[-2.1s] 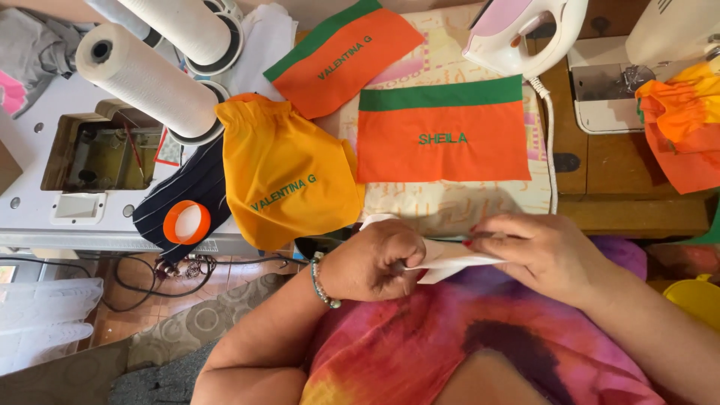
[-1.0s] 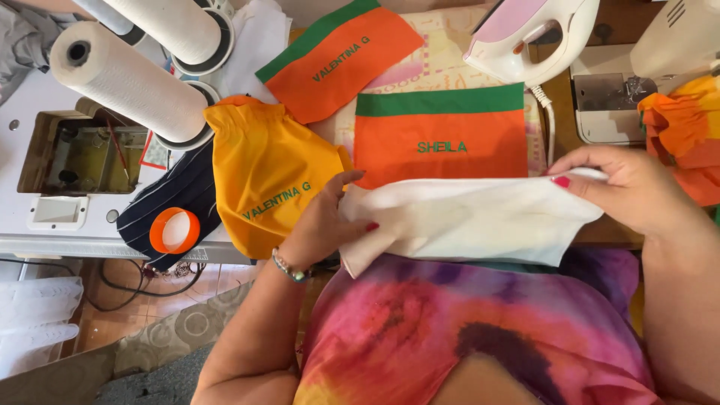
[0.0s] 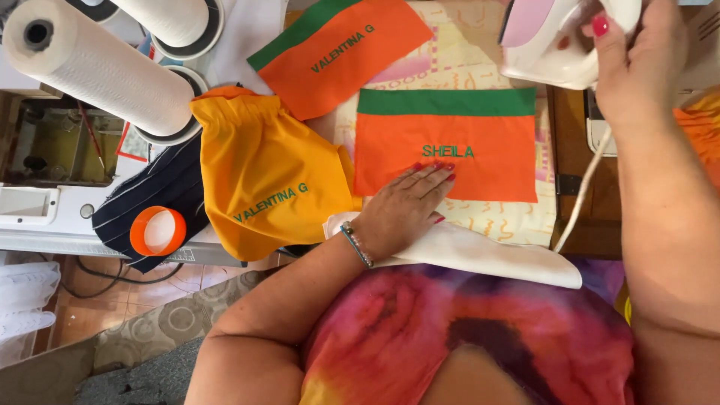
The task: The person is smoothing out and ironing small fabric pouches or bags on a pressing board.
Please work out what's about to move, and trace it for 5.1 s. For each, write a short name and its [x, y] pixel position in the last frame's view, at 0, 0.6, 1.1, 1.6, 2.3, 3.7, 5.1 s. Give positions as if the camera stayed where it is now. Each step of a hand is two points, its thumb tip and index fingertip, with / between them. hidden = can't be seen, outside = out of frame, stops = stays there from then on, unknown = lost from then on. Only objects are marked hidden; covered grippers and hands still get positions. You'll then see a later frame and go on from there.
white and lilac iron: [562, 39] [501, 113] [432, 116] [456, 112] [476, 162] [454, 164] [449, 157]
left hand: [439, 217]/[453, 178] [443, 200]/[449, 183] [436, 201]/[447, 183] [438, 197]/[448, 183] [434, 198]/[436, 200] [364, 122]/[378, 105] [351, 127]/[366, 107]
right hand: [607, 23]/[623, 1] [495, 100]/[527, 81] [410, 107]/[439, 80] [435, 104]/[468, 79] [464, 155]/[498, 142] [440, 160]/[478, 141] [422, 141]/[470, 132]

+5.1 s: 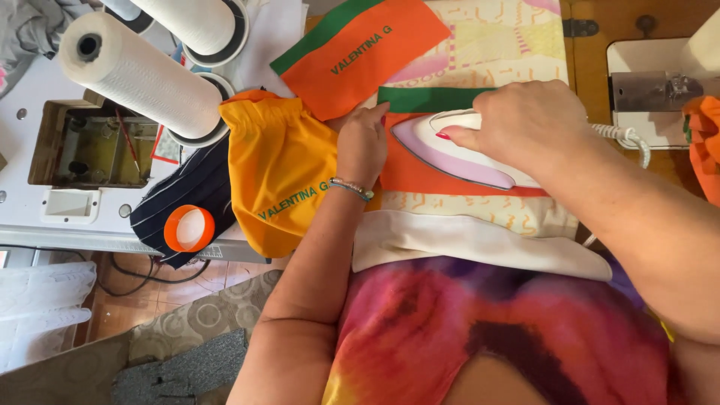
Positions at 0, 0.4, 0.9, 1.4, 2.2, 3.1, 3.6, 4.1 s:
white and lilac iron: [472, 151] [439, 169] [491, 156] [463, 167] [534, 13] outside stops
orange and green SHEILA fabric piece: [459, 137] [459, 137] [459, 137] [459, 137] [459, 137] [503, 155] [495, 165] [347, 46]
left hand: [374, 126]/[388, 106] [349, 130]/[357, 96] [353, 152]/[361, 133] [348, 155]/[350, 129] [353, 151]/[359, 134] [498, 207]/[526, 171] [395, 191]/[398, 176] [270, 56]/[257, 23]
right hand: [445, 136]/[493, 127] [397, 165]/[446, 151] [469, 135]/[515, 132] [448, 164]/[486, 153] outside [512, 130]/[501, 81] [579, 94]/[568, 94] outside

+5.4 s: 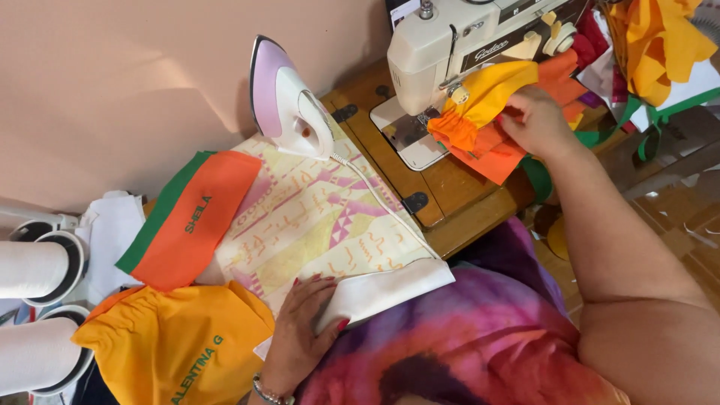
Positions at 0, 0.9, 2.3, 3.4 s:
orange and green DAVID fabric piece: [520, 129] [520, 126] [520, 112] [294, 246]
left hand: [345, 319]/[337, 289] [342, 321]/[336, 294] [473, 119]/[482, 100] [222, 253]/[213, 260]
right hand: [507, 115]/[497, 105] [575, 54]/[564, 46] [501, 133]/[493, 122] [336, 177]/[334, 172]

